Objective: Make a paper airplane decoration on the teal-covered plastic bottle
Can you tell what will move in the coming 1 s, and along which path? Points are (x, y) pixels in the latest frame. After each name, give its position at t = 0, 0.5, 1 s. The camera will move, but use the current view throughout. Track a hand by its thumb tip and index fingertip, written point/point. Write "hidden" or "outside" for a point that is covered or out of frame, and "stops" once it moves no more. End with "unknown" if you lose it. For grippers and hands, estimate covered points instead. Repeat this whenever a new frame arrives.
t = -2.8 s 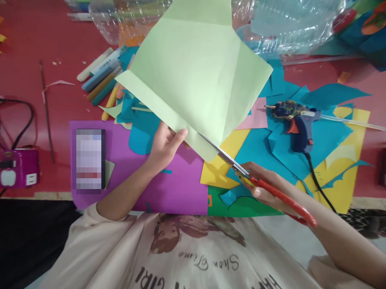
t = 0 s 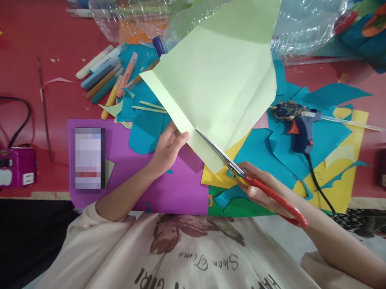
light green paper sheet: (217, 79) (219, 87) (216, 88)
left hand: (191, 132)/(196, 126) (193, 133)/(196, 119) (190, 132)/(191, 115)

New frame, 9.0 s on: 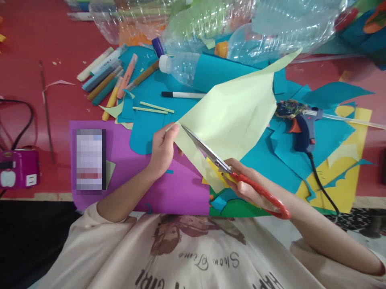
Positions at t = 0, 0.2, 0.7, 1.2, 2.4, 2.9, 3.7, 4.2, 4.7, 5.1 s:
scissors with red and yellow handles: (228, 170) (228, 170) (225, 167) (234, 164) (243, 146) (237, 139) (216, 117) stops
light green paper sheet: (232, 116) (233, 116) (235, 120) (210, 156) stops
light green paper strip: hidden hidden hidden (193, 136) (176, 194) (192, 177) (203, 174) (225, 130) (234, 118) (228, 122)
left hand: (178, 124)/(182, 141) (180, 125)/(181, 145) (188, 127)/(185, 151) (168, 118)/(172, 136) (145, 173)/(150, 184) (202, 141)/(189, 152) (212, 138)/(191, 150) (217, 130)/(217, 118) (206, 134)/(203, 139) (202, 128)/(196, 123)
right hand: (236, 187)/(224, 181) (237, 188)/(227, 184) (232, 180)/(219, 178) (233, 179)/(227, 173) (247, 157)/(241, 144) (240, 151)/(234, 135) (216, 137)/(212, 142) (225, 121)/(223, 134) (236, 118)/(236, 120) (231, 123)/(229, 133)

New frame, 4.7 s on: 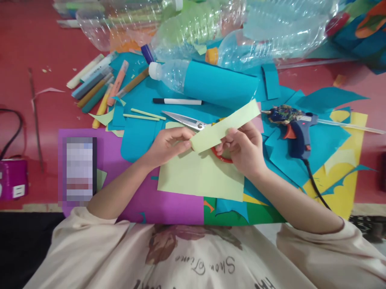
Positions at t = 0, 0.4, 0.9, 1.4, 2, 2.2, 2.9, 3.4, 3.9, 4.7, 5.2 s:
light green paper strip: (225, 128) (219, 131) (222, 140) (220, 139) (223, 136) (224, 136) (226, 134) (226, 134) (224, 136) (217, 141) (200, 151)
left hand: (196, 145)/(194, 149) (193, 137)/(188, 131) (201, 143)/(203, 131) (203, 140)/(202, 132) (198, 133)/(195, 127) (194, 132)/(191, 127) (189, 136)/(187, 129) (191, 134)/(193, 133) (188, 136)/(191, 115) (201, 142)/(195, 153) (205, 144)/(192, 157)
right hand: (227, 128)/(227, 129) (221, 133)/(221, 142) (205, 141)/(214, 155) (205, 138)/(215, 156) (210, 135)/(214, 151) (210, 134)/(213, 151) (214, 134)/(216, 149) (213, 132)/(215, 148) (213, 136)/(215, 151) (215, 138)/(213, 143) (212, 146)/(212, 146)

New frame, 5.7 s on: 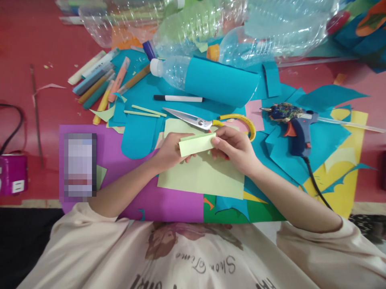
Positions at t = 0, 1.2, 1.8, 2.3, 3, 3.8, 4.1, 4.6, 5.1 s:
light green paper strip: (198, 144) (203, 136) (202, 135) (201, 134) (201, 137) (202, 145) (208, 160) (202, 151) (206, 145)
left hand: (204, 149)/(195, 155) (201, 136)/(202, 128) (198, 133)/(200, 128) (196, 132)/(199, 127) (188, 133)/(197, 121) (194, 135)/(193, 137) (201, 152)/(203, 154) (212, 149)/(211, 155) (210, 162)/(214, 157)
right hand: (212, 138)/(213, 145) (217, 133)/(224, 142) (217, 133)/(220, 145) (214, 136)/(218, 144) (215, 137)/(220, 143) (220, 138)/(213, 148) (207, 147)/(209, 146) (210, 143)/(217, 147) (216, 135)/(220, 144)

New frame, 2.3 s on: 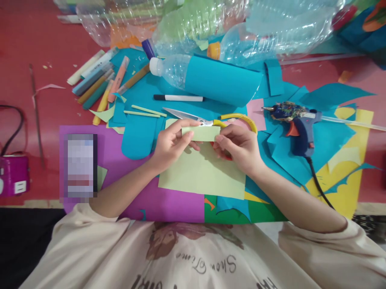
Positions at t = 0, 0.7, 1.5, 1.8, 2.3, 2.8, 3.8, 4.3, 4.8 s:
light green paper strip: (201, 134) (201, 137) (202, 145) (209, 161) (202, 152) (206, 146) (200, 158) (199, 147) (196, 150)
left hand: (196, 133)/(200, 127) (189, 134)/(198, 121) (194, 136)/(194, 137) (202, 153)/(204, 154) (212, 150)/(212, 155) (210, 163)/(215, 158) (212, 164)/(212, 170) (207, 149)/(206, 162) (200, 139)/(205, 160)
right hand: (215, 136)/(219, 145) (216, 137)/(221, 143) (221, 139)/(213, 148) (208, 148)/(209, 147) (211, 144)/(218, 148) (216, 135)/(221, 144) (207, 150)/(213, 154) (214, 145)/(210, 144) (225, 140)/(212, 120)

